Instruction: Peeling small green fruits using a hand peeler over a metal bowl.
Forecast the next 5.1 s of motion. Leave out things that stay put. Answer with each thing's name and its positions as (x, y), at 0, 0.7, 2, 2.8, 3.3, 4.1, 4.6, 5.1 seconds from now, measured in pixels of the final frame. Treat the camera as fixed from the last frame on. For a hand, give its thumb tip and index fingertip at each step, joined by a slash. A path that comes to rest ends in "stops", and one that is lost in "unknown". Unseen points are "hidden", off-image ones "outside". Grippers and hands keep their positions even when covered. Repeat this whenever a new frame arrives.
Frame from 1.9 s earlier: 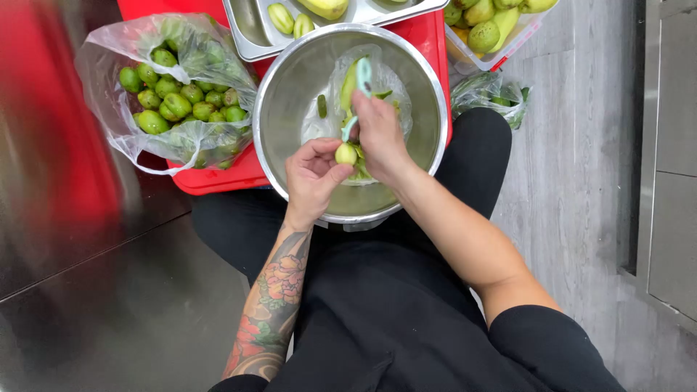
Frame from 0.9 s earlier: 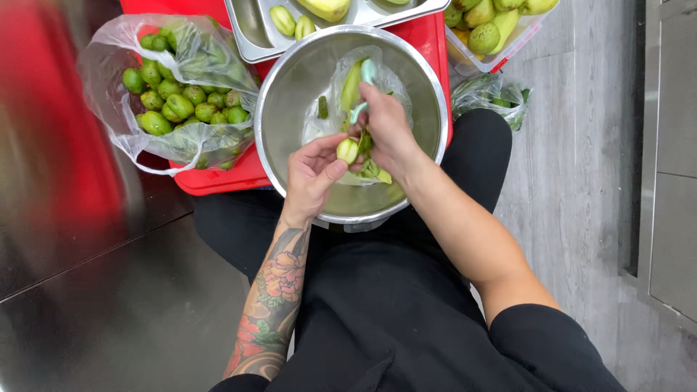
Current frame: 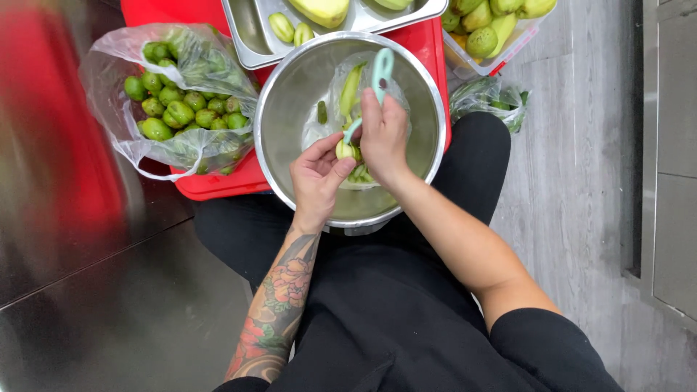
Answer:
mint green hand peeler: (375, 94) (373, 101) (373, 90) (360, 93) (380, 97) (385, 97) (380, 77) (374, 96)
small green fruit: hidden hidden hidden hidden hidden hidden (319, 140) (340, 147)
left hand: (351, 160)/(344, 133) (348, 159)/(335, 139) (344, 159)/(342, 142) (344, 173)/(347, 151) (335, 152)/(341, 140) (169, 93)/(138, 79) (330, 156)/(316, 126) (353, 160)/(333, 141)
right hand: (369, 91)/(362, 113) (366, 101)/(356, 115) (364, 89)/(358, 108) (355, 88)/(350, 110) (367, 100)/(360, 111) (363, 108)/(368, 110) (377, 82)/(365, 94) (360, 105)/(354, 114)

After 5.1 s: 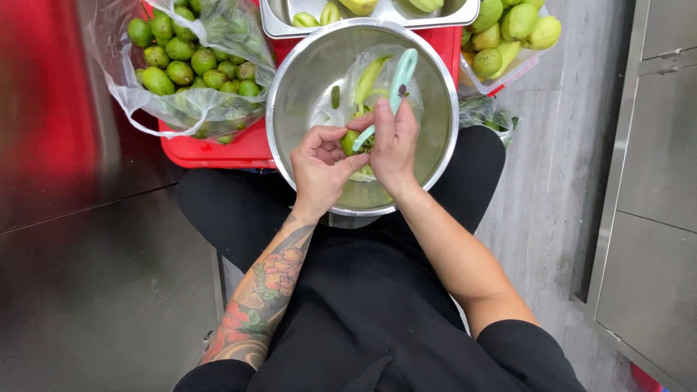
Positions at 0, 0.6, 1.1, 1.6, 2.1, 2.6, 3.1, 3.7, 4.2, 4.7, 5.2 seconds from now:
mint green hand peeler: (394, 96) (421, 91) (392, 95) (398, 101) (387, 95) (398, 103) (413, 94) (410, 97) (393, 96) (398, 105) (408, 96)
small green fruit: (352, 142) (356, 143) (362, 152) (352, 138) (359, 149) (347, 137) (354, 139) (352, 141) (361, 151) (351, 138) (353, 143)
left hand: (363, 156)/(345, 134) (360, 157)/(354, 126) (359, 162)/(358, 136) (358, 154)/(344, 128) (358, 160)/(357, 134) (356, 154)/(346, 124) (354, 154)/(351, 122) (348, 151)/(345, 131) (367, 165)/(359, 131) (359, 156)/(346, 127) (351, 158)/(352, 129)
right hand: (380, 102)/(371, 110) (414, 89)/(399, 95) (393, 91)/(381, 105) (391, 102)/(378, 109) (384, 89)/(372, 104) (386, 104)/(373, 111) (408, 89)/(392, 96) (401, 98)/(388, 111) (388, 93)/(377, 109) (391, 107)/(377, 113) (398, 90)/(385, 100)

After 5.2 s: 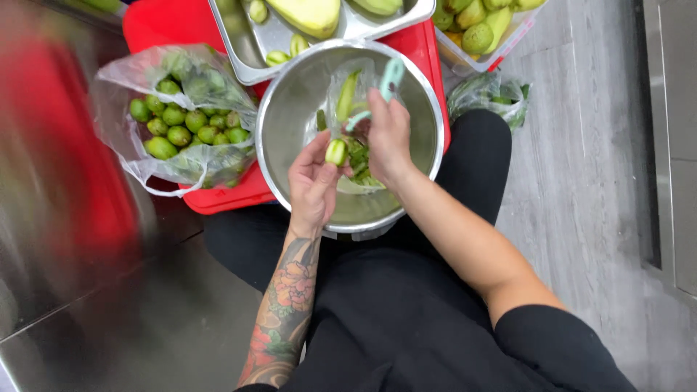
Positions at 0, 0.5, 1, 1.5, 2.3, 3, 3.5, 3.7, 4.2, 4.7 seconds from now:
mint green hand peeler: (382, 94) (374, 98) (372, 95) (369, 90) (383, 84) (343, 92) (370, 75) (363, 91) (365, 95) (370, 96)
left hand: (336, 166)/(335, 138) (345, 168)/(334, 142) (336, 160)/(332, 139) (341, 159)/(334, 138) (318, 148)/(325, 128) (339, 165)/(332, 149) (343, 170)/(336, 154) (340, 161)/(330, 144) (332, 159)/(328, 142) (323, 160)/(323, 138)
right hand: (370, 91)/(362, 103) (363, 102)/(357, 118) (363, 93)/(360, 112) (365, 89)/(360, 102) (376, 83)/(367, 96) (340, 94)/(340, 115) (361, 73)/(361, 92) (353, 93)/(349, 106) (362, 98)/(353, 110) (364, 101)/(355, 110)

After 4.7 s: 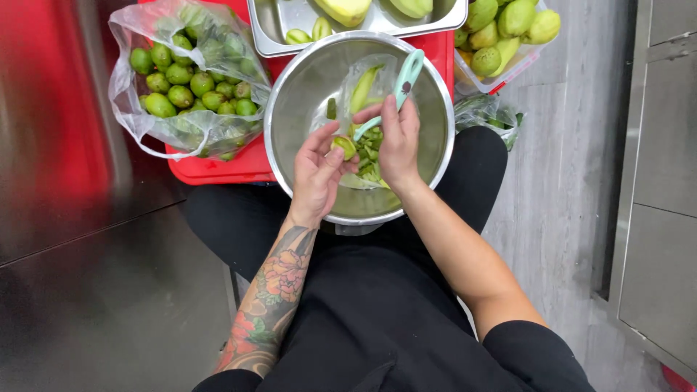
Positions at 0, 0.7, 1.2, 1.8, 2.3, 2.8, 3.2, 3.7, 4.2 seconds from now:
mint green hand peeler: (399, 94) (389, 93) (420, 79) (379, 115) (385, 116) (387, 119) (391, 93) (379, 67) (409, 64)
small green fruit: (343, 147) (356, 146) (341, 87) outside stops
oval green fruit: (159, 105) (159, 105) (159, 105) hidden hidden hidden (184, 80) (342, 119) (368, 135)
left hand: (339, 149)/(342, 127) (363, 158)/(356, 127) (338, 103)/(327, 70) (183, 77)/(159, 58) (195, 81)/(162, 59) (157, 105)/(136, 82) (193, 99)/(173, 65) (357, 138)/(337, 104) (363, 151)/(365, 111)
right hand: (393, 96)/(380, 105) (381, 93)/(371, 108) (403, 80)/(396, 89) (364, 120)/(368, 113) (367, 128)/(369, 126) (381, 124)/(378, 136) (384, 97)/(374, 101) (374, 69)/(360, 84) (411, 61)/(394, 86)

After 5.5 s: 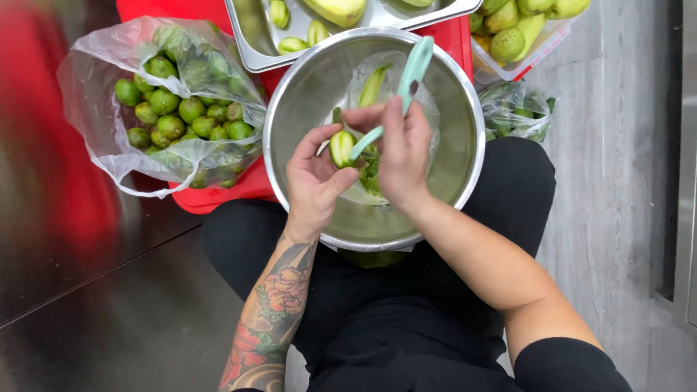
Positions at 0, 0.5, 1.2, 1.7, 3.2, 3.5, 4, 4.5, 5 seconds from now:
mint green hand peeler: (403, 96) (403, 83) (392, 74) (374, 94) (368, 92) (374, 105) (388, 98) (391, 102) (364, 93)
oval green fruit: (344, 148) (353, 161) (348, 154) (342, 137) (343, 154) (336, 144) (340, 144) (345, 154) (350, 158)
left hand: (352, 173)/(340, 126) (355, 183)/(353, 142) (348, 179)/(342, 134) (352, 164)/(338, 125) (346, 179)/(342, 144) (341, 164)/(329, 136) (339, 165)/(338, 139) (350, 169)/(348, 138) (356, 179)/(352, 152)
right hand: (399, 98)/(370, 111) (397, 81)/(386, 105) (384, 73)/(373, 98) (368, 93)/(356, 113) (365, 84)/(355, 105) (367, 106)/(354, 118) (381, 99)/(366, 113) (387, 99)/(369, 115) (359, 90)/(351, 113)

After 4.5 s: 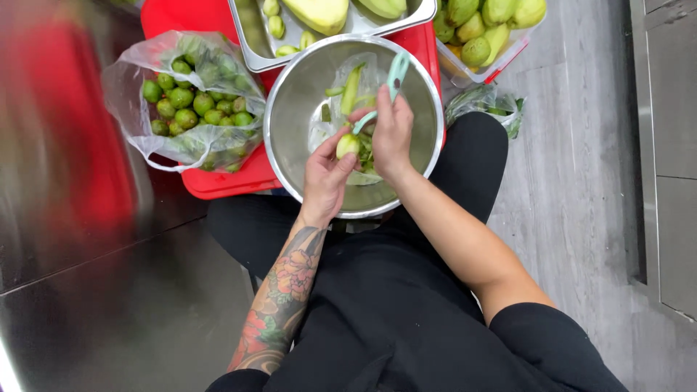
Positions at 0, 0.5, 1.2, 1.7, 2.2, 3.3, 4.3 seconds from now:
mint green hand peeler: (389, 93) (364, 87) (385, 88) (380, 84) (384, 92) (377, 93) (374, 112)
oval green fruit: (347, 146) (352, 150) (336, 146) (345, 140) (351, 152) (349, 141) (275, 33)
left hand: (351, 156)/(349, 128) (358, 165)/(353, 141) (334, 156)/(339, 135) (344, 150)/(342, 131) (356, 159)/(349, 141) (348, 148)/(344, 140) (182, 106)/(164, 98)
right hand: (384, 89)/(369, 106) (359, 84)/(352, 106) (376, 88)/(371, 104) (375, 88)/(366, 98) (377, 87)/(366, 101) (376, 93)/(366, 109) (356, 123)/(361, 122)

